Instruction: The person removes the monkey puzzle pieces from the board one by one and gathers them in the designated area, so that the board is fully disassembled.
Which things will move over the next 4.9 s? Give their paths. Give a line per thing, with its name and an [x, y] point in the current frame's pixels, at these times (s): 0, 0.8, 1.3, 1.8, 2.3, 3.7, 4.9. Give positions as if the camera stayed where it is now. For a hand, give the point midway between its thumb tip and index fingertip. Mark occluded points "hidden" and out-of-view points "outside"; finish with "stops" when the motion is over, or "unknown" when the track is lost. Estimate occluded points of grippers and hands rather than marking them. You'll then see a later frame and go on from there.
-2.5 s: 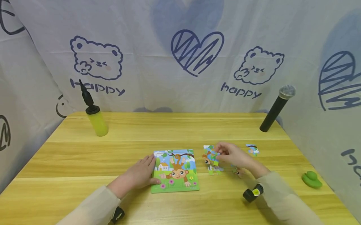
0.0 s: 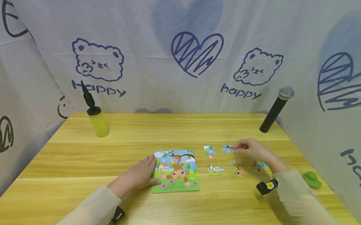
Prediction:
corner puzzle piece with yellow and pink flowers: [161, 184] [161, 184] [161, 184] [160, 183] [161, 181] [204, 186] [221, 197]
right hand: [230, 148] [183, 162] [167, 171] [164, 179] [162, 175] [206, 177] [218, 183]

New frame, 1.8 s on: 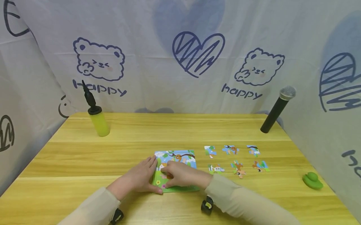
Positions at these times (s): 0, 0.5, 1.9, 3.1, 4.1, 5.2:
corner puzzle piece with yellow and pink flowers: [161, 182] [162, 181] [205, 186] [221, 197] stops
right hand: [165, 179] [162, 175] [206, 177] [219, 184] [181, 174] [179, 174]

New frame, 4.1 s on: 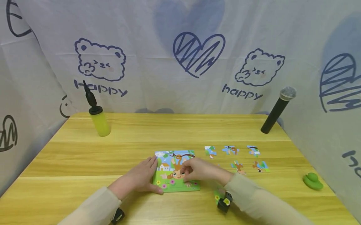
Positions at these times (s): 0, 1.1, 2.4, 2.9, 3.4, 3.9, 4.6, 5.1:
green edge puzzle piece with monkey chin: [177, 184] [177, 183] [178, 180] [199, 174] [233, 184] [250, 196] stops
right hand: [182, 174] [179, 174] [181, 169] [201, 164] [232, 173] [247, 183] [246, 184] [231, 173]

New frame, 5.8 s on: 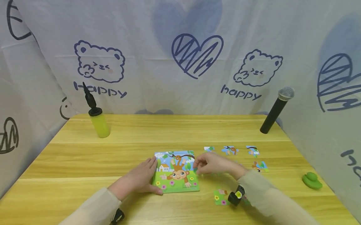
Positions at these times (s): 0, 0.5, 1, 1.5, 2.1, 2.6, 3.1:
green corner puzzle piece with monkey paw: [191, 183] [191, 183] [191, 182] [191, 180] [210, 173] [247, 176] [272, 187]
right hand: [194, 168] [189, 170] [188, 168] [188, 169] [207, 162] [241, 163] [262, 173]

